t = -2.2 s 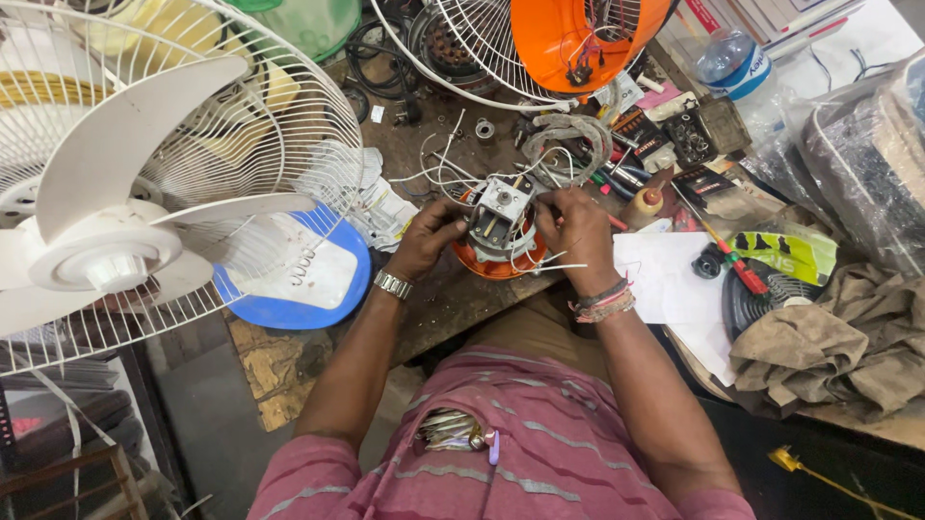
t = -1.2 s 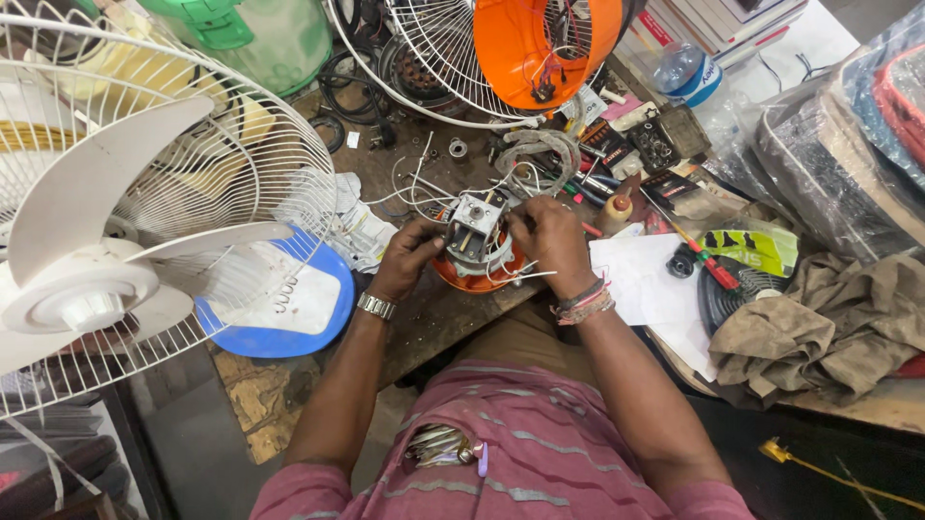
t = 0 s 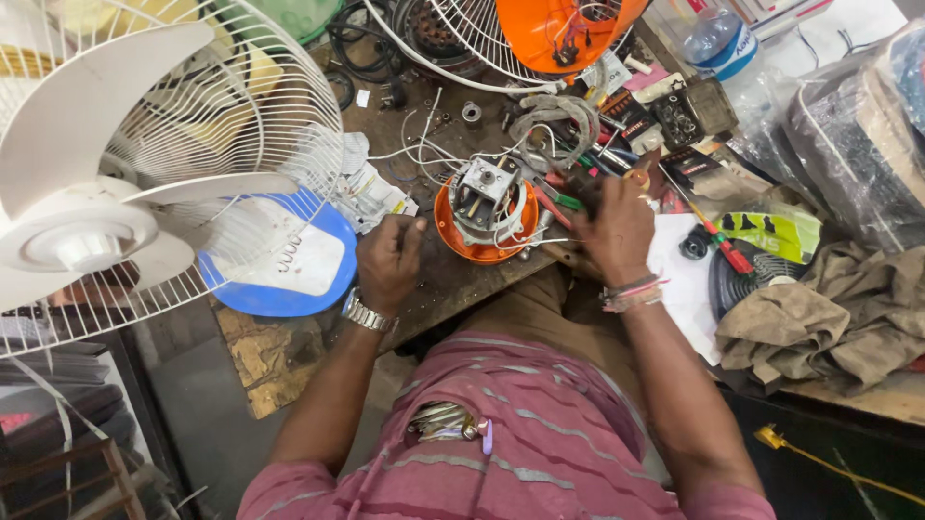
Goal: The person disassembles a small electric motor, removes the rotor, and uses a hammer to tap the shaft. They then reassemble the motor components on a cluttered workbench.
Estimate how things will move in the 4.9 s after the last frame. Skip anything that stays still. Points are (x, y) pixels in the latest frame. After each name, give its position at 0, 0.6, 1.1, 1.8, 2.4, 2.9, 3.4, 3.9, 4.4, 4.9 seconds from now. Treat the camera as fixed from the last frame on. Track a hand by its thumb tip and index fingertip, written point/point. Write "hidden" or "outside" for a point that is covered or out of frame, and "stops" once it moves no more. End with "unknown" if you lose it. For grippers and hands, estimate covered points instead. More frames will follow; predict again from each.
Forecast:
small electric motor with orange base: (486, 208) (488, 223) stops
black-handled screwdriver: hidden (592, 93) (577, 93) (572, 92) (560, 86) (565, 96) (564, 99) (562, 90) (564, 105) (568, 102)
left hand: (421, 220)/(413, 225) (552, 174)/(557, 162) (543, 176)/(532, 167) (540, 173)/(533, 163) (544, 171)/(542, 159) (545, 169)/(537, 164) (542, 170)/(547, 158) (540, 169)/(544, 158) (544, 175)/(547, 159) (542, 173)/(536, 164)
right hand: (583, 212)/(603, 189) (599, 99)/(613, 41) (566, 121)/(580, 52) (563, 118)/(573, 50) (536, 127)/(536, 46) (536, 115)/(557, 31) (542, 134)/(536, 62) (546, 115)/(561, 22) (543, 102)/(566, 46) (545, 116)/(559, 41)

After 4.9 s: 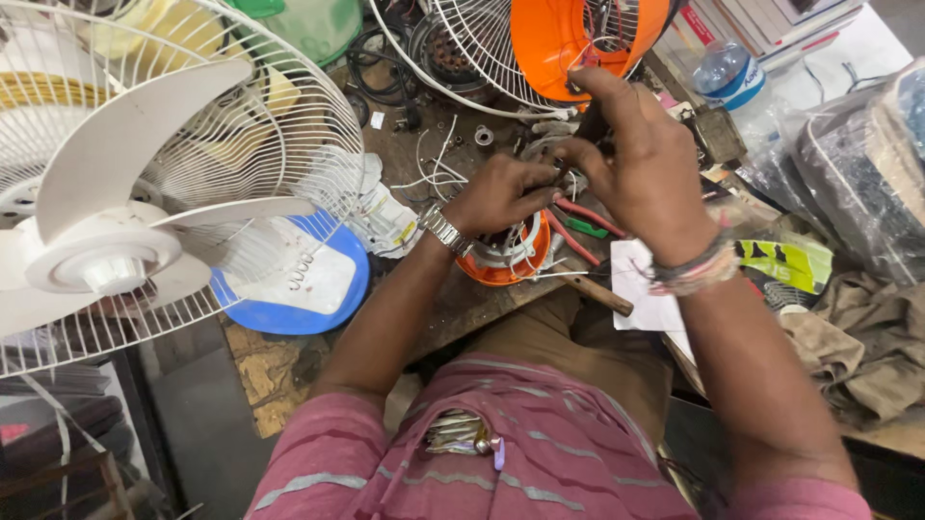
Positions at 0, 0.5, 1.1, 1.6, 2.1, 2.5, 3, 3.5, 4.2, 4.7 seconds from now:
right hand: (565, 142)/(582, 73) (568, 148)/(578, 73) (580, 140)/(580, 88) (624, 68)/(601, 91) (600, 63)/(585, 79) (595, 102)/(578, 134) (595, 124)/(589, 148) (622, 68)/(588, 91) (595, 98)/(574, 117) (596, 103)/(572, 121)

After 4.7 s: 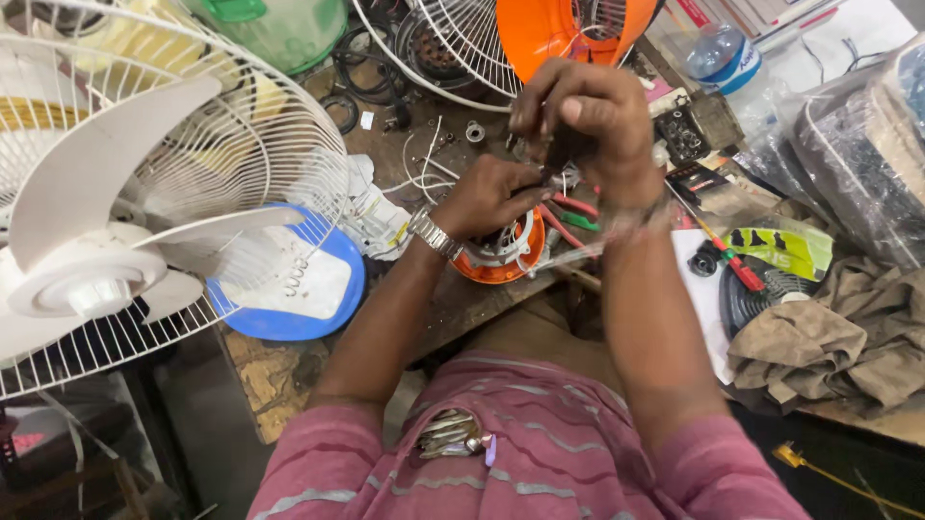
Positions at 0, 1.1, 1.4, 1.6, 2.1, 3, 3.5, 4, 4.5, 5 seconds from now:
black-handled screwdriver: (567, 144) (573, 132) (579, 113) (571, 137) (583, 133) (577, 145) (590, 153) (593, 141) (585, 141) (587, 137)
left hand: (543, 199)/(540, 190) (551, 194)/(544, 187) (552, 192)/(552, 179) (560, 198)/(553, 187) (560, 200)/(555, 193) (550, 202)/(557, 192) (551, 202)/(562, 178) (566, 198)/(575, 182) (560, 201)/(559, 192) (561, 202)/(563, 190)
right hand: (567, 104)/(547, 122) (582, 58)/(553, 91) (610, 69)/(564, 80) (631, 78)/(597, 92) (629, 102)/(605, 115) (593, 83)/(547, 113) (606, 143)/(584, 155) (633, 82)/(613, 97) (602, 106)/(589, 109) (604, 120)/(569, 139)

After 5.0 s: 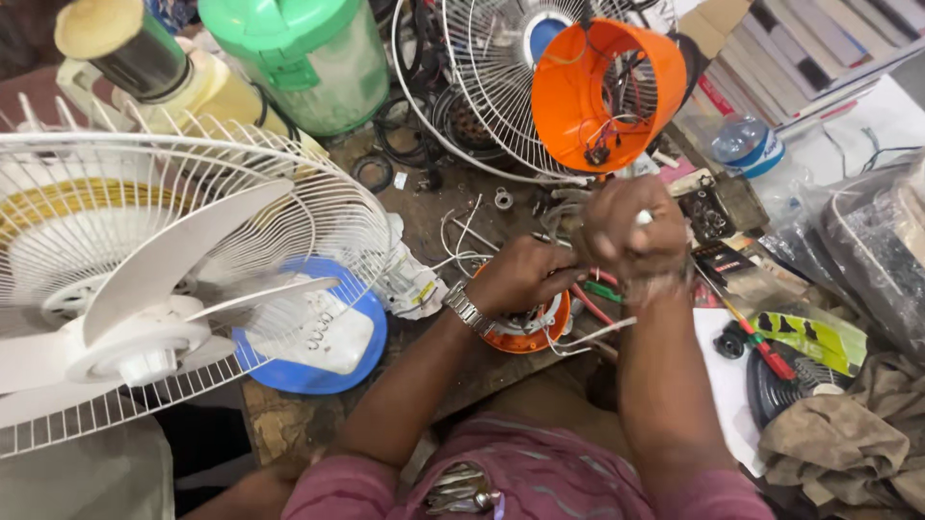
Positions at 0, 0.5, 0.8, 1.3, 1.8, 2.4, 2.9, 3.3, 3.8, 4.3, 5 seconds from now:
black-handled screwdriver: (619, 235) (633, 228) (617, 240) (621, 231) (600, 232) (598, 231) (598, 229) (621, 224) (601, 233) (603, 225) (596, 225)
left hand: (582, 281)/(584, 269) (585, 276)/(585, 261) (580, 279)/(582, 268) (575, 280)/(571, 269) (571, 276)/(571, 262) (574, 276)/(577, 260) (570, 276)/(570, 267) (577, 276)/(568, 269) (571, 279)/(569, 269) (569, 273)/(569, 263) (575, 274)/(564, 272)
right hand: (635, 224)/(601, 234) (667, 184)/(634, 215) (627, 207)/(605, 234) (631, 226)/(615, 244) (632, 189)/(612, 197) (624, 180)/(608, 188) (623, 198)/(610, 207) (648, 227)/(609, 246) (624, 208)/(592, 210) (642, 174)/(613, 179) (613, 181)/(573, 192)

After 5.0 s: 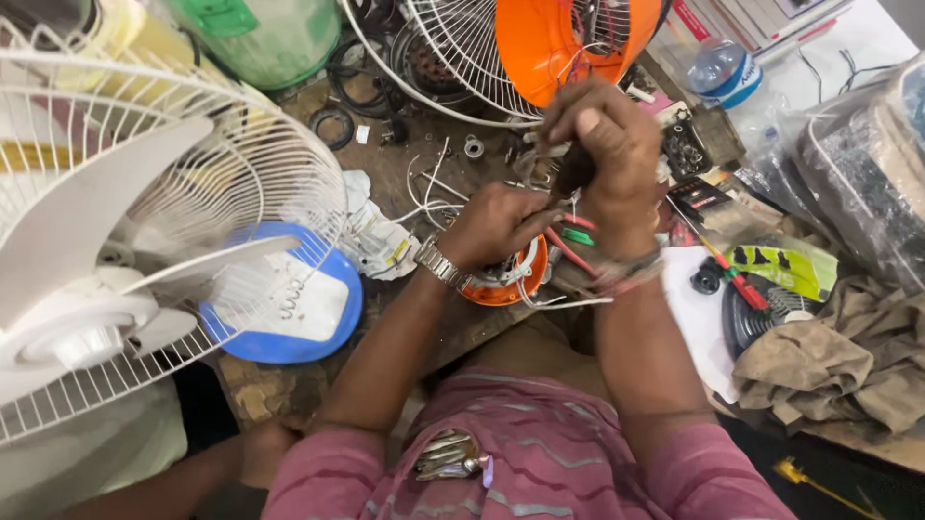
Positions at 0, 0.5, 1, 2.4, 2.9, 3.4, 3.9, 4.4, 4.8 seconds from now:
black-handled screwdriver: (574, 169) (577, 180) (592, 172) (589, 178) (597, 162) (585, 164) (584, 170) (567, 151) (589, 157)
left hand: (557, 221)/(545, 220) (548, 227)/(558, 210) (550, 228)/(554, 213) (553, 227)/(556, 212) (552, 221)/(554, 198) (550, 223)/(556, 201) (549, 222)/(551, 210) (551, 213)/(539, 209) (564, 215)/(553, 211)
right hand: (591, 115)/(548, 132) (619, 139)/(601, 144) (589, 131)/(581, 130) (650, 122)/(612, 142) (635, 101)/(593, 129) (618, 167)/(586, 178) (633, 118)/(605, 124) (582, 102)/(560, 118) (619, 149)/(580, 171)

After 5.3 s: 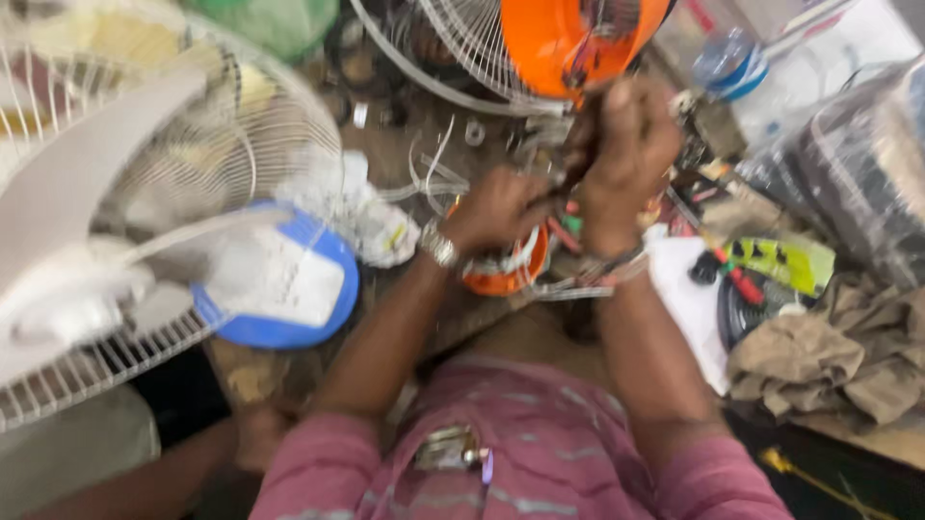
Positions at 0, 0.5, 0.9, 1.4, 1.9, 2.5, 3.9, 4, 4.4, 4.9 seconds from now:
small electric motor with orange base: (497, 259) (491, 253) (485, 268) (472, 233) (473, 250) (471, 257) (477, 264) stops
black-handled screwdriver: (582, 152) (586, 188) (588, 210) (590, 230) (639, 232) (482, 197) (478, 214) (486, 191) (482, 208) (476, 219)
left hand: (562, 210)/(554, 203) (433, 253)/(428, 246) (446, 240)/(432, 255) (466, 271)/(480, 264) (549, 339)/(560, 288) (492, 230)/(494, 216) (485, 245)/(488, 235) stops
right hand: (636, 80)/(611, 109) (599, 267)/(600, 248) (511, 330)/(515, 308) (563, 223)/(565, 208) (598, 208)/(600, 206) (483, 223)/(456, 170) (474, 243)/(454, 192) (471, 233)/(453, 175) (480, 235)/(460, 172) (485, 245)/(442, 190)

